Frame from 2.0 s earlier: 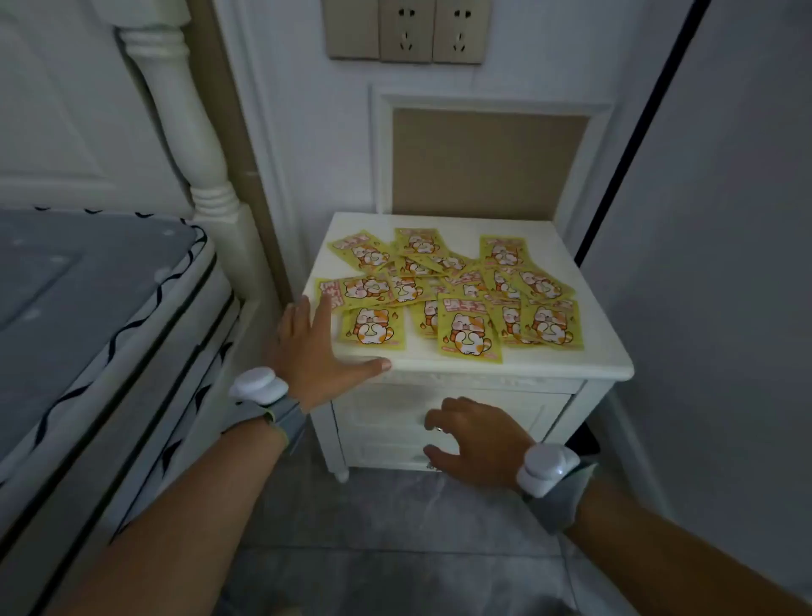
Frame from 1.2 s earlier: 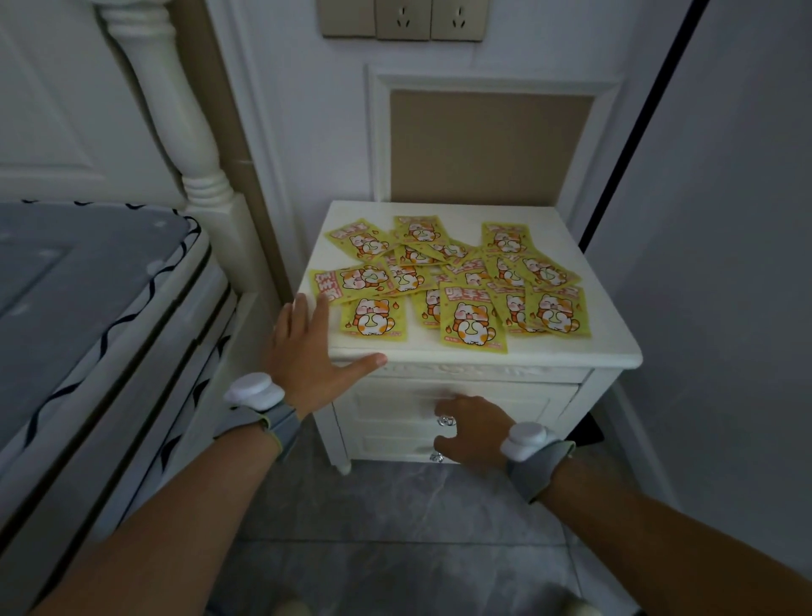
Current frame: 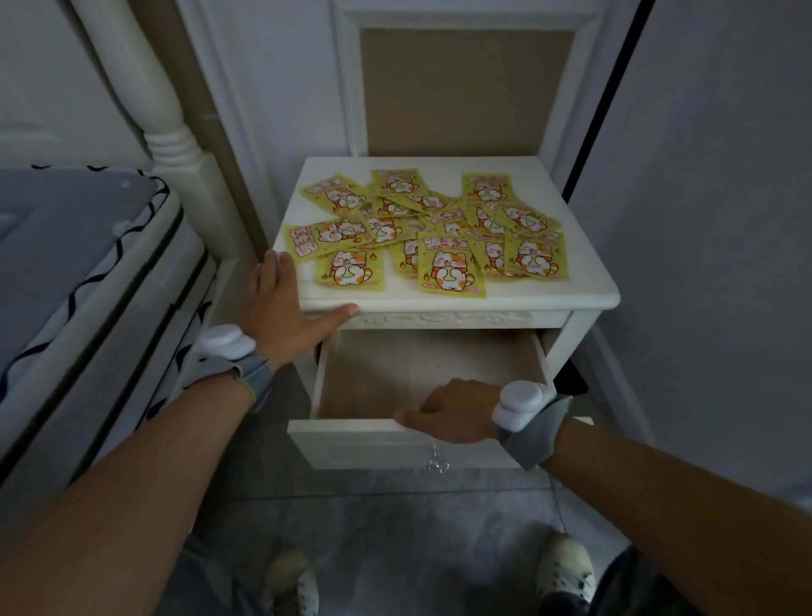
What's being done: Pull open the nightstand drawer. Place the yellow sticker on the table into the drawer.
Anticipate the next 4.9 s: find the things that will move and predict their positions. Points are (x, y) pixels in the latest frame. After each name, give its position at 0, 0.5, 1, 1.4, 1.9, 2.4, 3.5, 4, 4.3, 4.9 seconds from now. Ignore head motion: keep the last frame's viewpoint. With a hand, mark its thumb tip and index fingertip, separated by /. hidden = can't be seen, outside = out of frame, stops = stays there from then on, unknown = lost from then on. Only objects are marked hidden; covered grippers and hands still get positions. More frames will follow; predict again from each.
white wooden drawer: (434, 406) (434, 446) stops
yellow cartoon sticker packet: (351, 265) (351, 265) (351, 265) (358, 265) (357, 292) (377, 352) (362, 385) (358, 386) (357, 385) (364, 389)
yellow cartoon sticker packet: (449, 265) (449, 265) (449, 265) (448, 261) (438, 287) (434, 318) (413, 393) (407, 385) (406, 385) (414, 385)
left hand: (356, 307)/(286, 256) (356, 307)/(286, 257) (360, 304)/(315, 231) (389, 323)/(363, 256) (337, 330)/(363, 294) (347, 373)/(380, 342) (375, 423)/(360, 399) (379, 431)/(361, 400) (384, 418)/(370, 387) (414, 314)/(418, 267)
right hand: (394, 410)/(448, 435) (393, 497)/(456, 497) (389, 412)/(399, 394) (429, 316)/(436, 250) (463, 314)/(440, 270) (473, 339)/(431, 306) (425, 401)/(403, 377) (406, 410)/(406, 387) (410, 409)/(409, 373) (476, 301)/(476, 277)

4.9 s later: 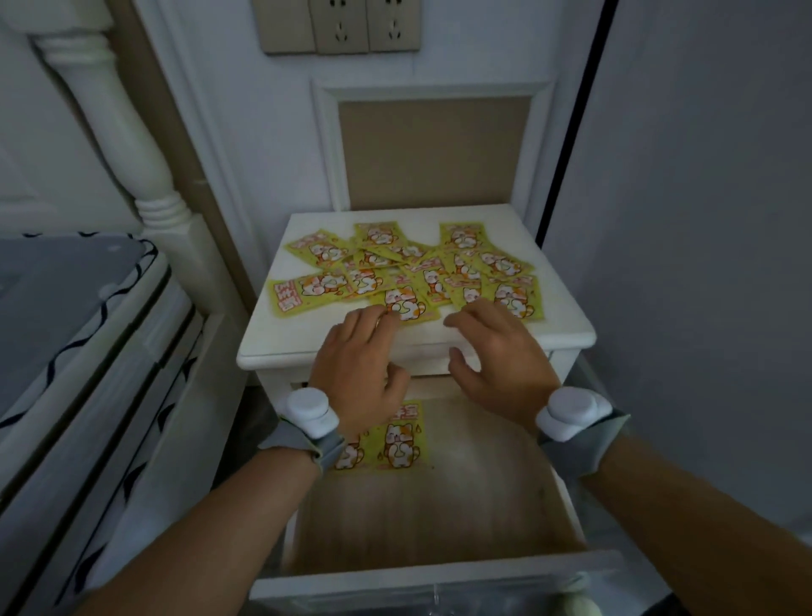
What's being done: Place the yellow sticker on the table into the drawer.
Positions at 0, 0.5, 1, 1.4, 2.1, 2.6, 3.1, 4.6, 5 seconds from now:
yellow cartoon sticker packet: (405, 300) (405, 310) (390, 342) (398, 395) (440, 442) (444, 436) stops
yellow cartoon sticker packet: (514, 298) (514, 308) (498, 340) (461, 367) (483, 420) (495, 451) (490, 437) hidden (490, 431)
left hand: (395, 364)/(396, 318) (411, 371)/(405, 304) (363, 387)/(384, 343) (355, 424)/(409, 386) (417, 468)/(433, 451) (463, 480)/(455, 431) (457, 480)/(451, 437) (428, 414)/(421, 390) (346, 330)/(314, 295)
right hand: (454, 348)/(453, 325) (490, 345)/(511, 306) (526, 367)/(499, 334) (491, 395)/(461, 372) (514, 453)/(509, 451) (506, 458)/(492, 447) (471, 462)/(487, 441) (439, 427)/(441, 402) (426, 350)/(431, 317)

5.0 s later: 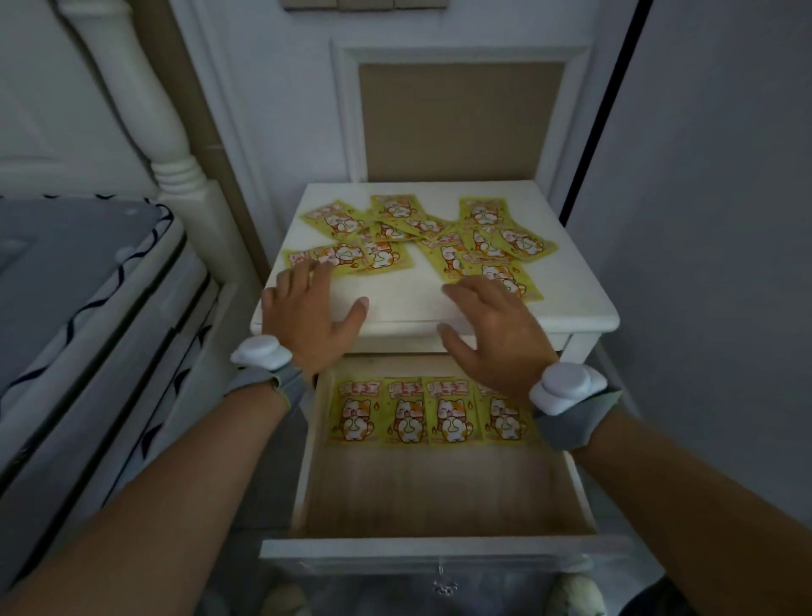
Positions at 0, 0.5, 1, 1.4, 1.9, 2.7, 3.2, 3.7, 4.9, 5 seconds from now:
yellow cartoon sticker packet: (324, 259) (331, 269) (352, 320) (361, 381) (353, 409) (359, 413) (358, 408) (357, 409) stops
yellow cartoon sticker packet: (502, 277) (497, 284) (457, 311) (422, 336) (440, 399) (411, 412) stops
left hand: (362, 302)/(332, 265) (375, 302)/(347, 270) (336, 355)/(356, 315) (342, 404)/(355, 380) (341, 443)/(344, 444) (340, 465)/(345, 435) (373, 461)/(359, 409) (370, 462)/(357, 413) (401, 301)/(389, 262) (395, 300)/(388, 267)
right hand: (445, 326)/(451, 293) (471, 326)/(497, 284) (481, 344)/(452, 313) (451, 360)/(421, 347) (449, 413)/(417, 403) (423, 440)/(407, 425) (405, 453)/(400, 408) (403, 460)/(397, 408) (435, 302)/(458, 269) (434, 302)/(457, 270)

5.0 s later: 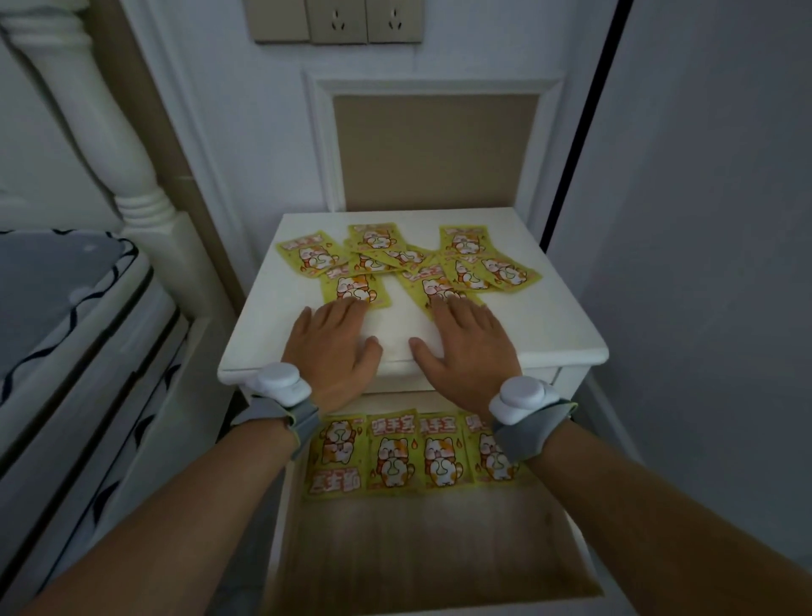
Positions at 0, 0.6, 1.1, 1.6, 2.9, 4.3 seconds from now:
yellow cartoon sticker packet: (355, 287) (370, 339) (387, 384) (440, 453) stops
yellow cartoon sticker packet: (435, 290) (452, 347) (462, 411) hidden (493, 443) (497, 448)
left hand: (374, 338)/(367, 302) (347, 397)/(371, 358) (341, 426)/(394, 384) (410, 469)/(433, 446) (459, 496)/(456, 442) (407, 301)/(375, 265)
right hand: (416, 338)/(439, 302) (484, 396)/(460, 358) (493, 436)/(470, 409) (503, 447)/(500, 443) (492, 487)/(490, 455) (461, 318)/(467, 288)

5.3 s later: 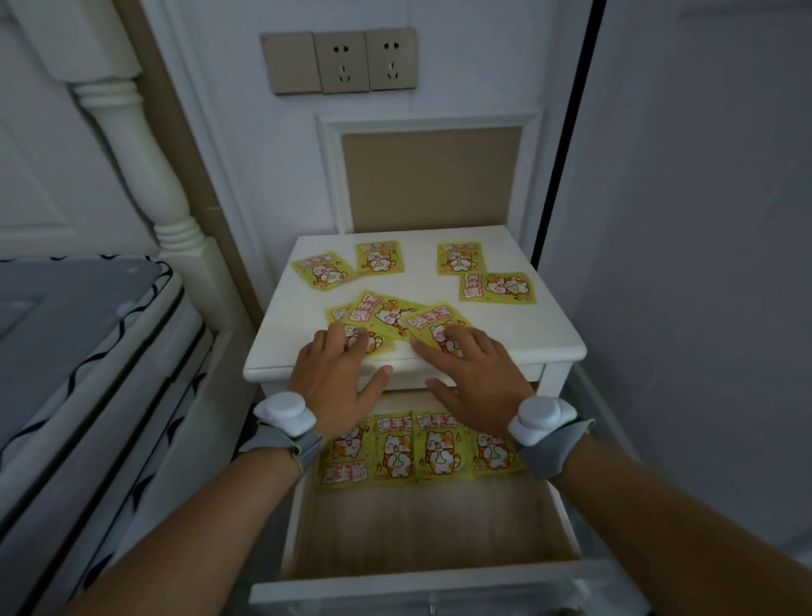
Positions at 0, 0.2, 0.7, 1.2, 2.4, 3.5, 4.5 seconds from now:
yellow cartoon sticker packet: (355, 330) (344, 345) (320, 385) (343, 436) (343, 450) (352, 455) (352, 455)
yellow cartoon sticker packet: (439, 329) (435, 329) (436, 332) (440, 363) (393, 445) stops
yellow cartoon sticker packet: (387, 314) (384, 320) (384, 320) (384, 320) (384, 320) (384, 320) (404, 317)
yellow cartoon sticker packet: (497, 287) (497, 287) (497, 287) (497, 287) (497, 287) (497, 287) (479, 304)
left hand: (386, 369)/(361, 339) (361, 388)/(347, 356) (291, 422)/(312, 385) (319, 479)/(350, 444) (360, 493)/(356, 445) (403, 386)/(394, 350) (432, 351)/(410, 337)
right hand: (430, 378)/(422, 339) (416, 373)/(414, 344) (458, 372)/(432, 323) (457, 391)/(434, 361) (400, 475)/(391, 453) (427, 380)/(426, 380) (473, 324)/(484, 313)

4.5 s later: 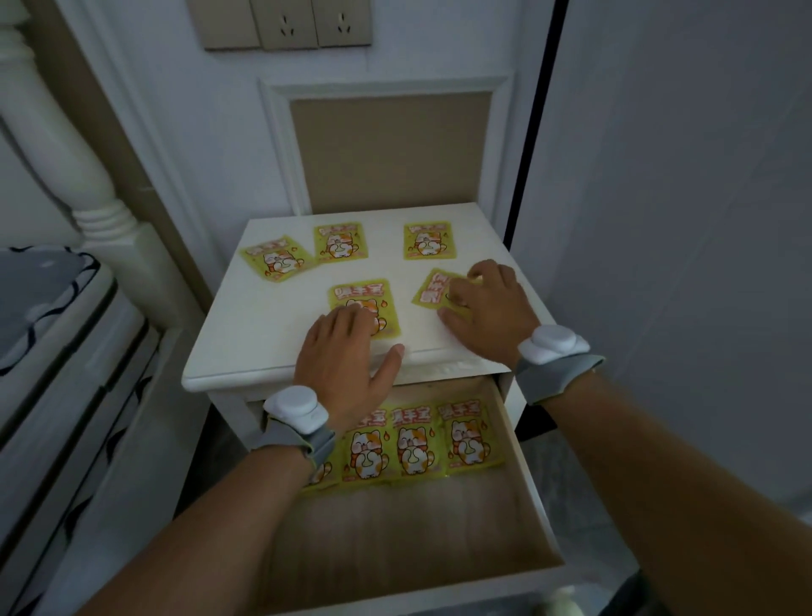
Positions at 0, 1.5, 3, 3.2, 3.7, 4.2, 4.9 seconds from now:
yellow cartoon sticker packet: (365, 310) (411, 449) (414, 439) stops
yellow cartoon sticker packet: (448, 292) hidden (465, 430) (465, 431) stops
yellow cartoon sticker packet: (429, 240) (429, 240) (429, 240) (429, 240) (429, 240) (429, 240) (423, 260)
left hand: (397, 348)/(372, 333) (390, 458)/(397, 464) (410, 480)/(411, 425) (406, 471)/(402, 426) (367, 388)/(359, 379) (318, 294)/(297, 276) (328, 310)/(285, 275)
right hand: (442, 314)/(454, 301) (464, 433)/(448, 434) (441, 477)/(447, 427) (437, 463)/(433, 414) (391, 377)/(388, 356) (410, 285)/(420, 256) (410, 294)/(426, 265)

